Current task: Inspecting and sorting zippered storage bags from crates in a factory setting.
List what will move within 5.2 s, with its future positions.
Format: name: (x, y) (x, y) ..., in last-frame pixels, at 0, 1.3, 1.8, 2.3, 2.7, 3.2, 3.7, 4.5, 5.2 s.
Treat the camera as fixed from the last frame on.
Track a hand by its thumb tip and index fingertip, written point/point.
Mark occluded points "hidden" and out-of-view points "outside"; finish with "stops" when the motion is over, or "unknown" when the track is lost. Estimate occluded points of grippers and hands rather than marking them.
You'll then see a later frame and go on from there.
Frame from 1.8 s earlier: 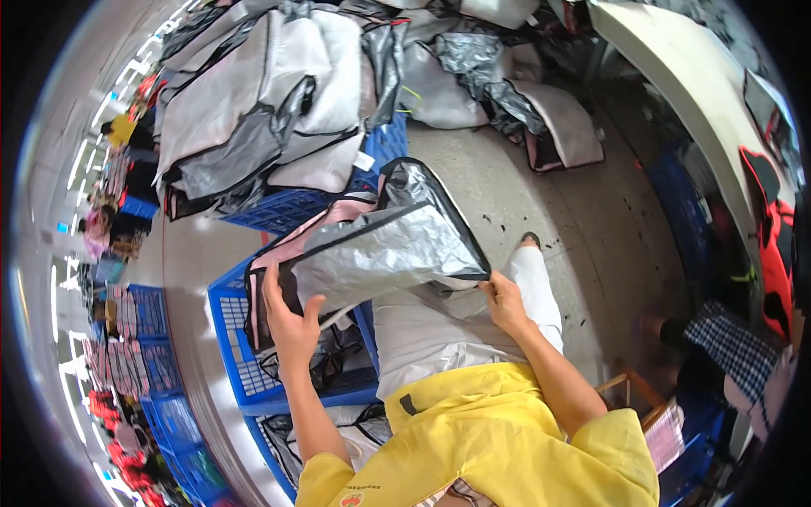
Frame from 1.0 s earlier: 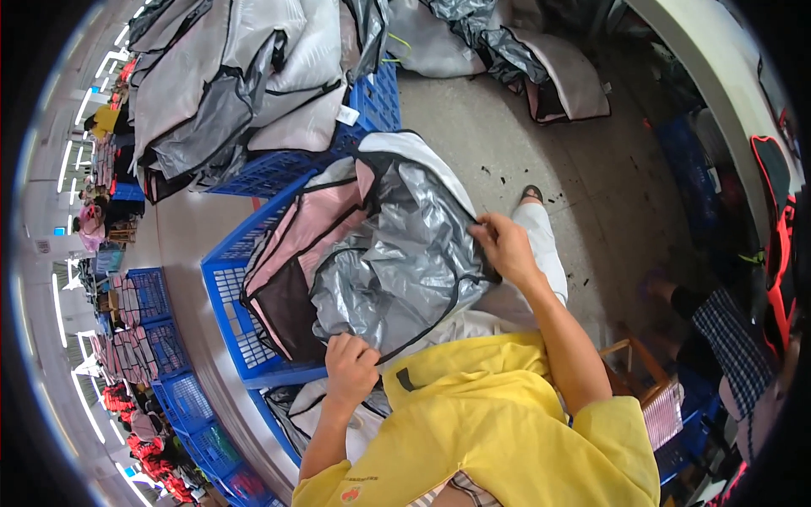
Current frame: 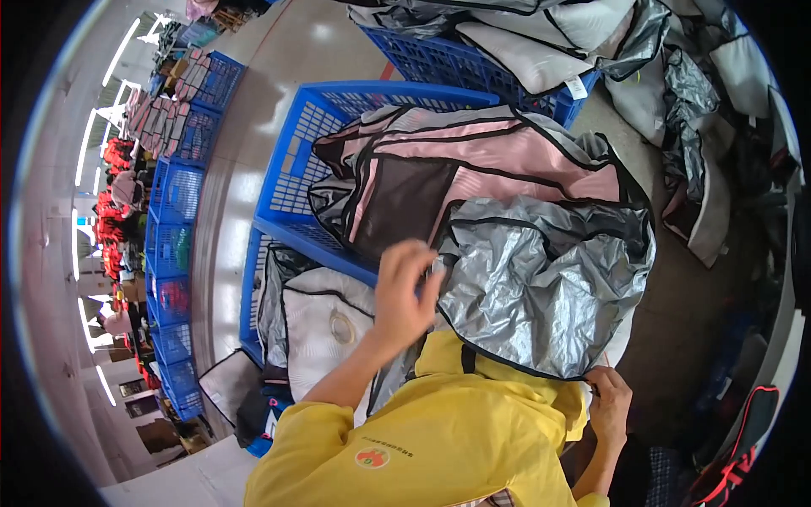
pink, white and silver zippered bag with black trim: (507, 228) (485, 205) (485, 216) (478, 215) (476, 210) (472, 212) (476, 209) (480, 213) (482, 213)
left hand: (444, 274)/(432, 255) (465, 322)/(476, 281) (464, 323)/(475, 287) (457, 311)/(454, 287) (367, 252)/(378, 260) (348, 250)/(358, 260) (371, 253)/(379, 262) (392, 266)/(389, 259) (380, 261)/(381, 260)
right hand: (599, 390)/(592, 378) (591, 367)/(593, 360) (610, 286)/(614, 275) (535, 264)/(527, 251) (534, 274)/(522, 258) (536, 279)/(523, 261) (534, 281)/(521, 264) stops

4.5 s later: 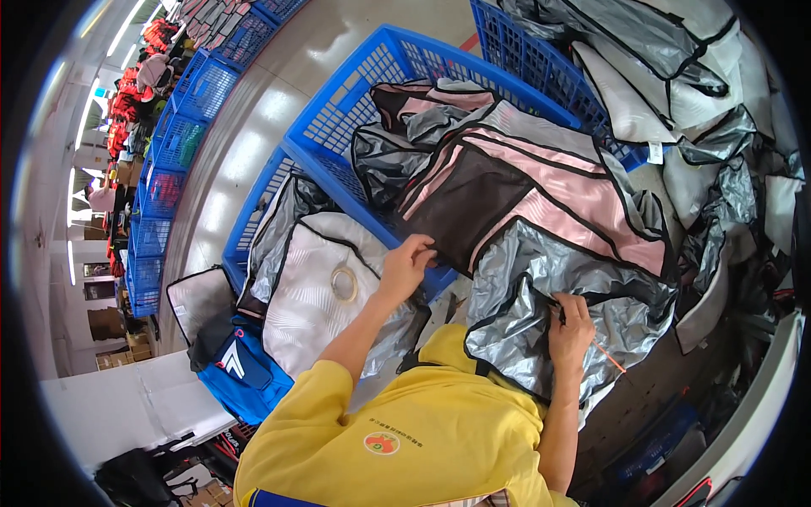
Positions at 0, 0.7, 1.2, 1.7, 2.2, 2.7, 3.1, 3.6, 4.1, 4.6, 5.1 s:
pink, white and silver zippered bag with black trim: (539, 234) (539, 235) (566, 247) (567, 260) (565, 260) (559, 255) (565, 260) (580, 264) (564, 254) (564, 251) (558, 248)
small black thread snips: (559, 312) (558, 310) (552, 312) outside (661, 372) (642, 298) (621, 382) (593, 390) (618, 404) (668, 333) (689, 314)
left hand: (430, 249)/(429, 241) (417, 239)/(419, 239) (449, 221)/(440, 201) (521, 306)/(532, 278) (522, 302)/(533, 279) (529, 293)/(534, 278) (507, 268)/(511, 262) (518, 293)/(536, 268) (529, 331)/(551, 324) stops
right hand: (560, 313)/(560, 296) (558, 312)/(559, 295) (549, 316)/(553, 299) outside/(680, 484) (647, 506)/(661, 483) (641, 300)/(646, 289) (614, 366)/(617, 365) (584, 375)/(589, 374) (612, 386)/(607, 382) (669, 340)/(676, 330) (658, 308)/(658, 303)

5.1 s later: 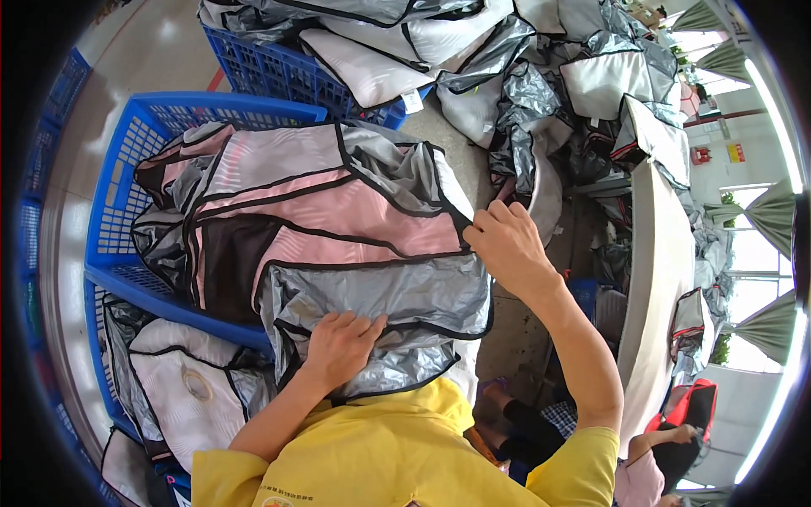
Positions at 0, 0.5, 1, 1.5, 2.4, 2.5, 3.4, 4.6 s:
pink, white and silver zippered bag with black trim: (342, 248) (341, 247) (325, 246) (328, 251) (330, 240) (329, 242) (352, 244) (344, 251)
small black thread snips: (519, 230) (531, 204) (485, 196) (444, 190) hidden hidden (320, 282) (314, 280)
left hand: (372, 337)/(383, 321) (367, 339)/(378, 321) (375, 340)/(387, 317) (374, 336)/(383, 316) (275, 189)/(278, 181) (271, 195)/(274, 188) (277, 260)/(279, 255) (285, 259)/(280, 263)
right hand: (480, 245)/(477, 241) (521, 206)/(529, 193) (455, 186)/(468, 181) (432, 193)/(448, 182) (445, 215)/(451, 208) (444, 217)/(450, 209) (314, 291)/(330, 267) (307, 289)/(325, 275)

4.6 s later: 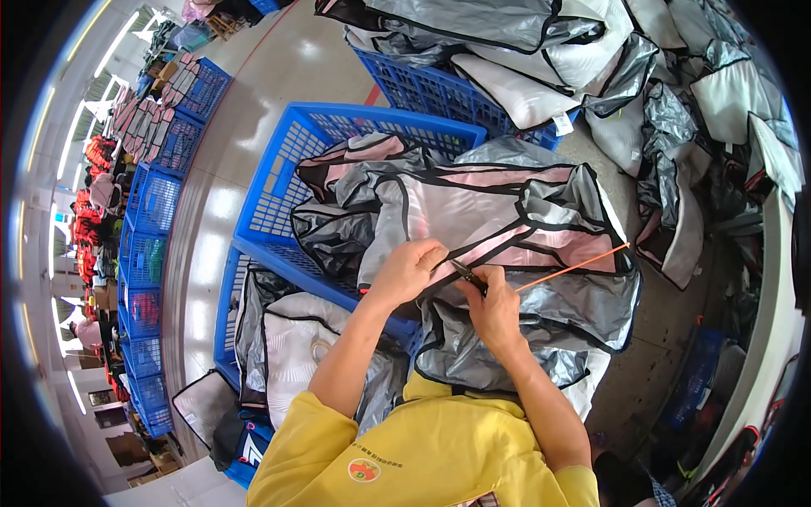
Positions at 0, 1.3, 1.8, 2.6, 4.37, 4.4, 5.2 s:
pink, white and silver zippered bag with black trim: (501, 253) (502, 255) (501, 255) (499, 254) (517, 254) stops
small black thread snips: (469, 276) (471, 280) (468, 277) (470, 276) (704, 462) (711, 469) (606, 335)
left hand: (447, 252)/(441, 257) (447, 255)/(440, 261) (446, 255)/(437, 262) (445, 267)/(444, 258) (450, 267)/(446, 262) (454, 267)/(449, 260) (358, 238)/(353, 218)
right hand: (461, 284)/(480, 272) (466, 288)/(483, 277) (463, 285)/(480, 274) (463, 284)/(481, 273) (706, 469)/(723, 397) (711, 460)/(726, 371) (646, 230)/(644, 228)

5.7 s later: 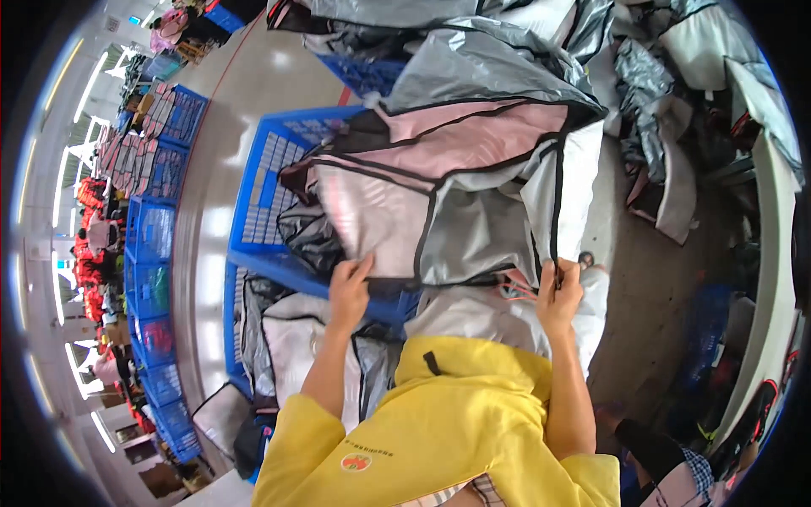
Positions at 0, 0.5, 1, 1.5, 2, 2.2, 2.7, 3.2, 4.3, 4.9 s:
pink, white and silver zippered bag with black trim: (463, 171) (473, 181) (478, 176) (470, 174) (466, 174) (464, 175) (463, 179) (463, 178) (466, 177) (456, 173)
small black thread snips: (559, 276) (538, 296) (543, 292) (545, 285) (548, 263) (549, 253) (551, 226) (551, 225) (570, 228) (554, 239)
left hand: (361, 282)/(372, 257) (427, 254)/(432, 241) (443, 309)/(444, 311) (482, 330)/(474, 325) (514, 263)/(505, 228) (507, 270)/(528, 241) (510, 266)/(529, 239) (510, 267)/(530, 237) (511, 263)/(525, 240) (525, 216)/(529, 212)
right hand: (549, 266)/(556, 266) (527, 284)/(535, 284) (530, 280)/(540, 279) (531, 272)/(537, 273) (542, 271)/(542, 266) (564, 262)/(572, 249) (556, 240)/(563, 221) (555, 236)/(562, 223) (559, 229)/(566, 223) (546, 238)/(559, 231)

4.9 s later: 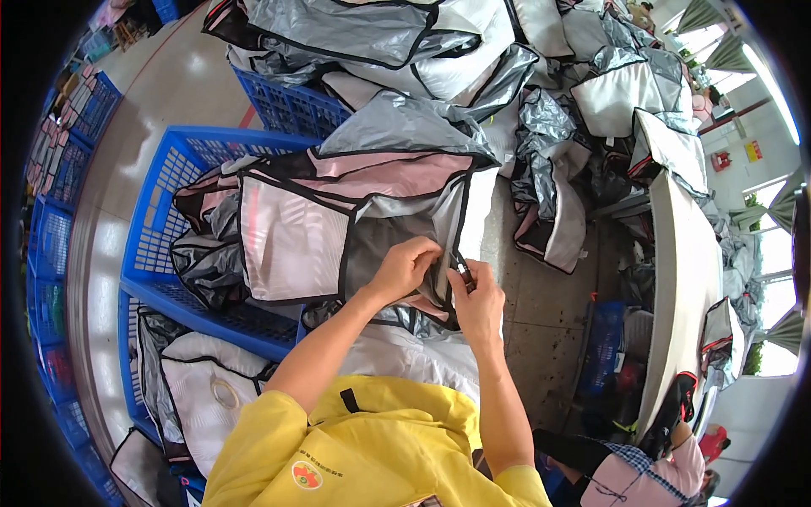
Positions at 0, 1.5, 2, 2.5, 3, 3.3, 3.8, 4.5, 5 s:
pink, white and silver zippered bag with black trim: (370, 209) (372, 219) (359, 215) (398, 240) (398, 243) (395, 239) (404, 241) (403, 255) (401, 258)
small black thread snips: (464, 274) (453, 312) (437, 304) (454, 318) (471, 331) (478, 338) (481, 353) (484, 374) (462, 382)
left hand: (435, 252)/(440, 249) (288, 288)/(292, 273) (360, 249)/(348, 240) (332, 375)/(329, 372) (367, 323)/(381, 298) (312, 308)/(301, 309) (346, 319)/(335, 316) (446, 412)/(447, 403) (385, 315)/(382, 303)
right hand: (456, 273)/(468, 266) (436, 304)/(453, 276) (418, 297)/(437, 269) (432, 321)/(441, 308) (450, 319)/(459, 317) (466, 329)/(467, 329) (434, 284)/(438, 266) (476, 374)/(478, 369) (440, 376)/(448, 376)

